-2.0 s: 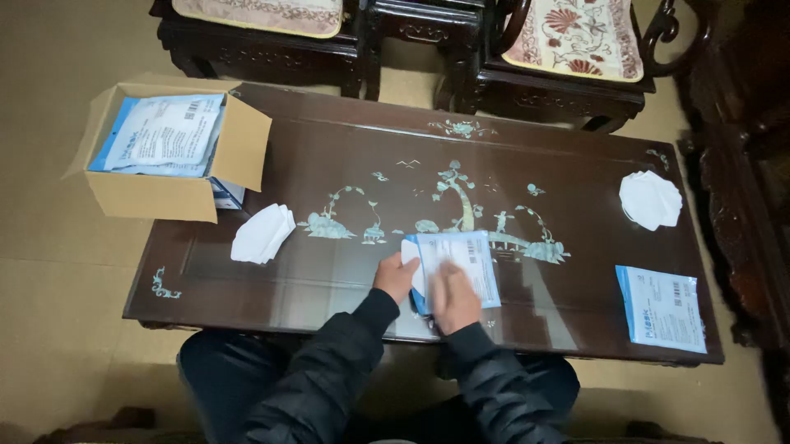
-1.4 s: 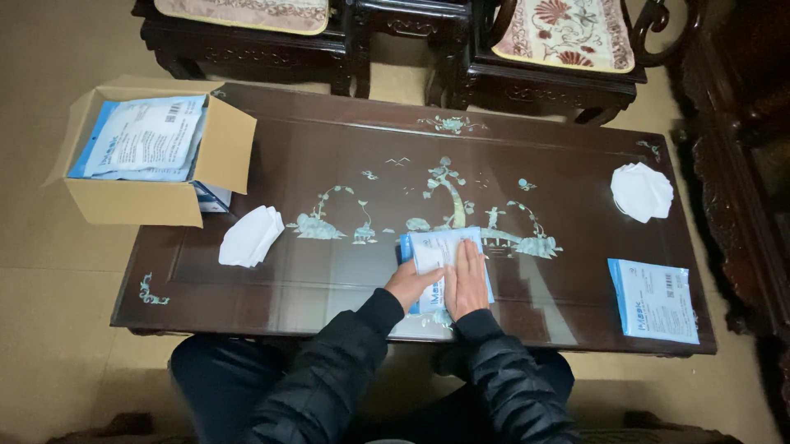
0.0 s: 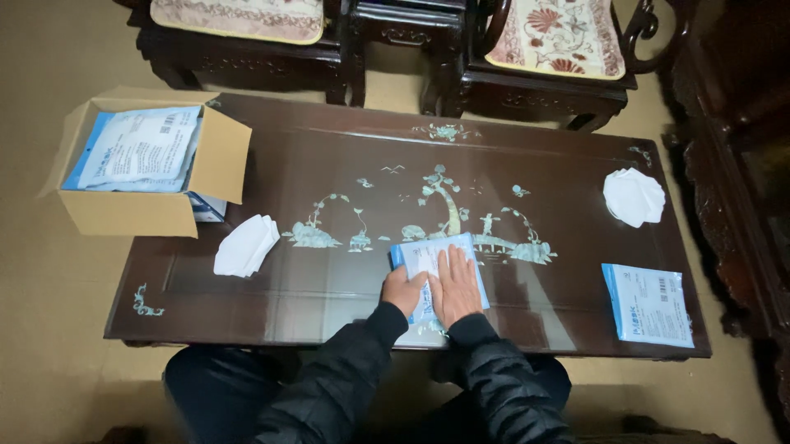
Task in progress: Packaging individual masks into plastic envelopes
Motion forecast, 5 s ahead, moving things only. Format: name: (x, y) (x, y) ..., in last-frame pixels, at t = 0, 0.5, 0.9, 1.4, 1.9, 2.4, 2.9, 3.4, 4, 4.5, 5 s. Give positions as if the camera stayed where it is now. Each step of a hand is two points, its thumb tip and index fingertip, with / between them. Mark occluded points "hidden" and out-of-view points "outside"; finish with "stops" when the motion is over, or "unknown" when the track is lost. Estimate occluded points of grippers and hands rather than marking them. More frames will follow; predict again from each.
blue and clear plastic envelope: (439, 275) (447, 274) (540, 278) stops
white folded face mask: hidden hidden hidden hidden (254, 238) (383, 250) (408, 247) (406, 252) (399, 269) stops
left hand: (427, 272)/(420, 270) (378, 272)/(374, 263) (375, 270)/(374, 266) (256, 245)/(235, 235) (249, 255)/(220, 232) (370, 258)/(364, 264) (403, 253)/(399, 254) (403, 265)/(402, 264) (365, 237)/(391, 246) (403, 258)/(395, 254) (400, 261)/(395, 256)
right hand: (429, 277)/(440, 251) (435, 274)/(450, 249) (523, 273)/(542, 255) (532, 273)/(541, 264) (528, 272)/(542, 258) (535, 279)/(562, 261) (415, 262)/(416, 261) (414, 263)/(415, 269) (418, 266)/(424, 258) (509, 255)/(515, 251) (505, 274)/(514, 277)

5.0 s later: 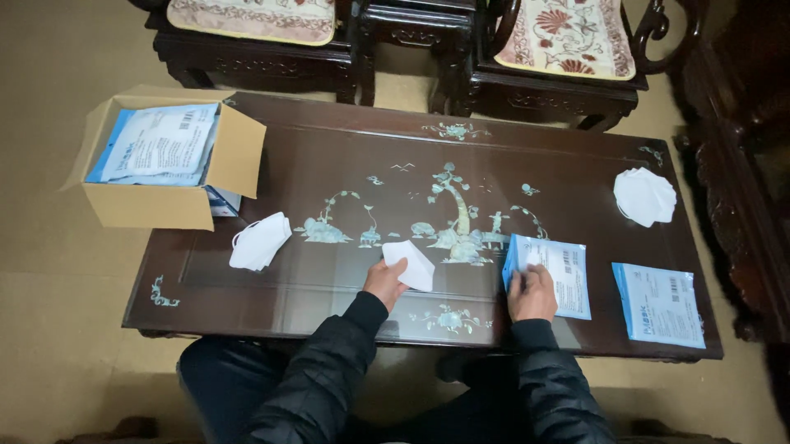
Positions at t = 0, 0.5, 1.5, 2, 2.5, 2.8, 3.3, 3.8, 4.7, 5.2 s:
blue and clear plastic envelope: (547, 276) (468, 261) (438, 272) (438, 268) (437, 270) (437, 270) (462, 267) (526, 269) stops
white folded face mask: (410, 264) (422, 278) hidden hidden hidden hidden hidden hidden hidden hidden
white folded face mask: hidden hidden hidden hidden hidden hidden hidden hidden (329, 241) (416, 249)
left hand: (409, 258)/(405, 254) (425, 271)/(419, 270) (431, 257)/(427, 259) (440, 269)/(425, 267) (437, 266)/(428, 263) (430, 264)/(426, 269) (384, 264)/(381, 255) (308, 244)/(307, 236) (310, 249)/(306, 244) (398, 258)/(396, 258)
right hand: (513, 273)/(522, 276) (452, 271)/(456, 273) (444, 269)/(457, 244) (442, 270)/(456, 244) (439, 272)/(452, 246) (434, 274)/(445, 248) (456, 266)/(466, 245) (522, 268)/(531, 250) (515, 267)/(530, 251) (519, 265)/(542, 249)

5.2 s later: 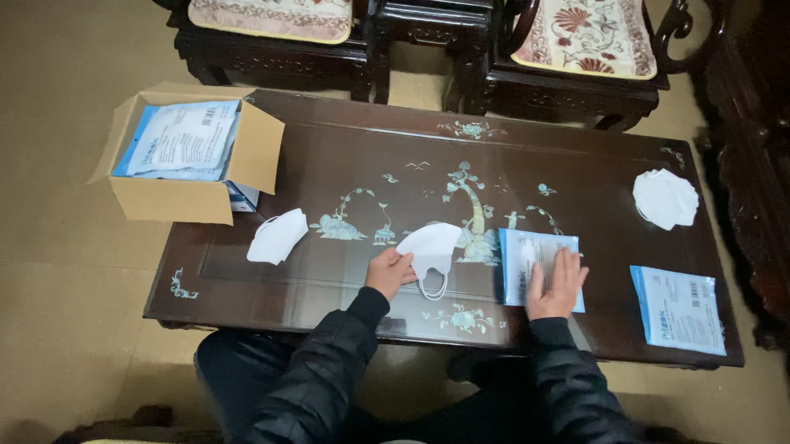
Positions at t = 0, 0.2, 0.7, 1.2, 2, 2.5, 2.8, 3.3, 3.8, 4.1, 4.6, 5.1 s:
blue and clear plastic envelope: (541, 269) (541, 269) (541, 269) (541, 269) (540, 268) (541, 268) (484, 265) (460, 270) stops
white folded face mask: (430, 247) (428, 247) (426, 250) (431, 257) (421, 264) (425, 267) (442, 277) (419, 271) hidden hidden hidden hidden
left hand: (412, 255)/(410, 255) (411, 255)/(409, 255) (424, 262)/(422, 260) (423, 269)/(423, 264) (419, 257)/(418, 253) (421, 258)/(420, 256) (445, 270)/(439, 269) (417, 255)/(415, 256) (464, 260)/(455, 256) (453, 271)/(441, 271) (452, 266)/(441, 265) (434, 263)/(427, 261)
right hand: (534, 265)/(558, 249) (462, 255)/(465, 243) (435, 263)/(436, 263) (451, 257)/(442, 260) (504, 265)/(523, 255) (510, 270)/(514, 272) (470, 272)/(473, 273) (455, 269)/(460, 257) (463, 271)/(477, 246) (461, 272)/(475, 246) (460, 272)/(468, 248) (454, 275)/(466, 250)

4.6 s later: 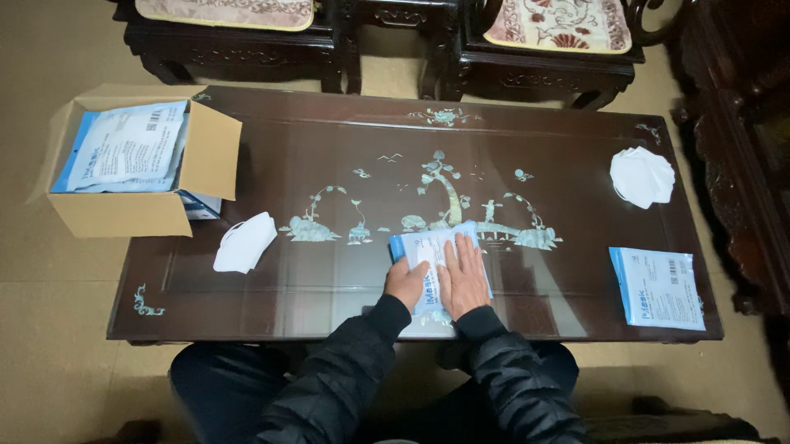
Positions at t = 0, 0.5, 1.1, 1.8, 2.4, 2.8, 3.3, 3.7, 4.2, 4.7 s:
blue and clear plastic envelope: (438, 268) (439, 267) (518, 261) (531, 264) stops
white folded face mask: hidden hidden hidden hidden (251, 239) (252, 239) (390, 252) (406, 246) (405, 244) (408, 269)
left hand: (431, 261)/(421, 260) (413, 258)/(406, 257) (383, 260)/(381, 252) (248, 259)/(225, 244) (250, 258)/(228, 247) (248, 257)/(228, 244) (374, 256)/(369, 253) (397, 246)/(394, 249) (406, 261)/(401, 257) (398, 258)/(396, 242)
right hand: (439, 267)/(446, 241) (434, 270)/(444, 244) (509, 257)/(519, 239) (521, 260)/(530, 244) (520, 258)/(532, 240) (519, 256)/(531, 240) (519, 261)/(545, 243) (416, 255)/(415, 255) (415, 259)/(413, 260) (419, 260)/(421, 252)

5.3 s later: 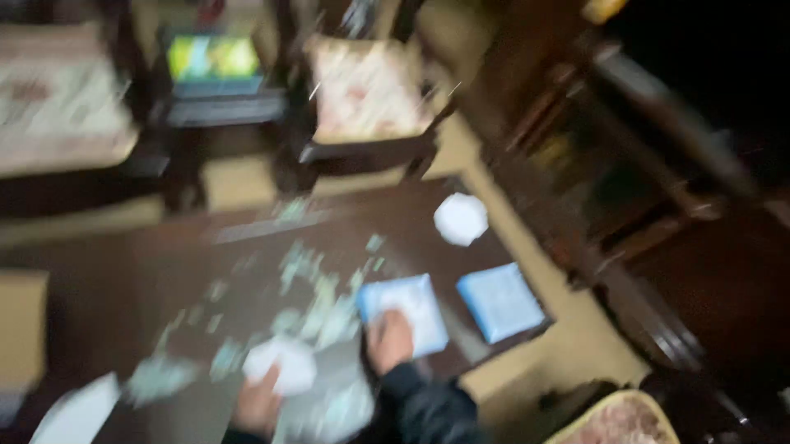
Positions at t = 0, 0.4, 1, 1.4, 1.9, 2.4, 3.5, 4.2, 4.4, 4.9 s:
blue and clear plastic envelope: (402, 317) (397, 327) (355, 336) (325, 369) (330, 365) (331, 365) (403, 329) stops
white folded face mask: (280, 364) (290, 361) (305, 357) (286, 380) hidden hidden hidden hidden hidden hidden
white folded face mask: hidden hidden hidden hidden hidden hidden hidden (84, 420) (83, 417) (290, 358)
right hand: (372, 327)/(380, 319) (366, 338)/(377, 334) (350, 346)/(355, 340) (319, 370)/(326, 353) (333, 359)/(338, 331) (330, 362)/(335, 333) (394, 327)/(402, 309) (396, 329)/(403, 311) (395, 328)/(401, 310) (381, 334)/(389, 315)

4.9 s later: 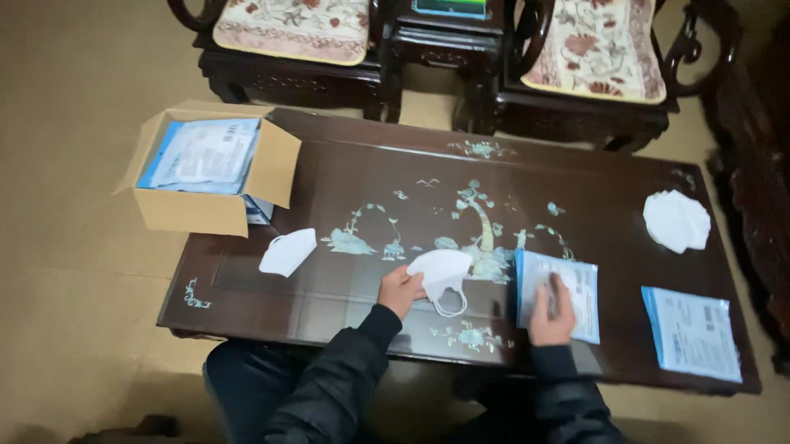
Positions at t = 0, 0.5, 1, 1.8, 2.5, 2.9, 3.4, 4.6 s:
blue and clear plastic envelope: (558, 295) (558, 295) (558, 295) (556, 292) (519, 286) (483, 280) (485, 279) (466, 290)
white folded face mask: (439, 270) (436, 259) (438, 261) (432, 273) (453, 289) (438, 281) (446, 287) hidden
left hand: (423, 273)/(415, 268) (431, 274)/(427, 275) (430, 277)/(430, 275) (430, 268)/(424, 266) (449, 278)/(445, 277) (437, 276)/(434, 280) (437, 280)/(434, 282) (454, 284)/(449, 283)
right hand: (538, 286)/(553, 273) (441, 269)/(444, 277) (445, 277)/(444, 276) (515, 271)/(525, 263) (499, 288)/(502, 289) (456, 287)/(458, 291) (473, 283)/(471, 284) (465, 291)/(475, 266)

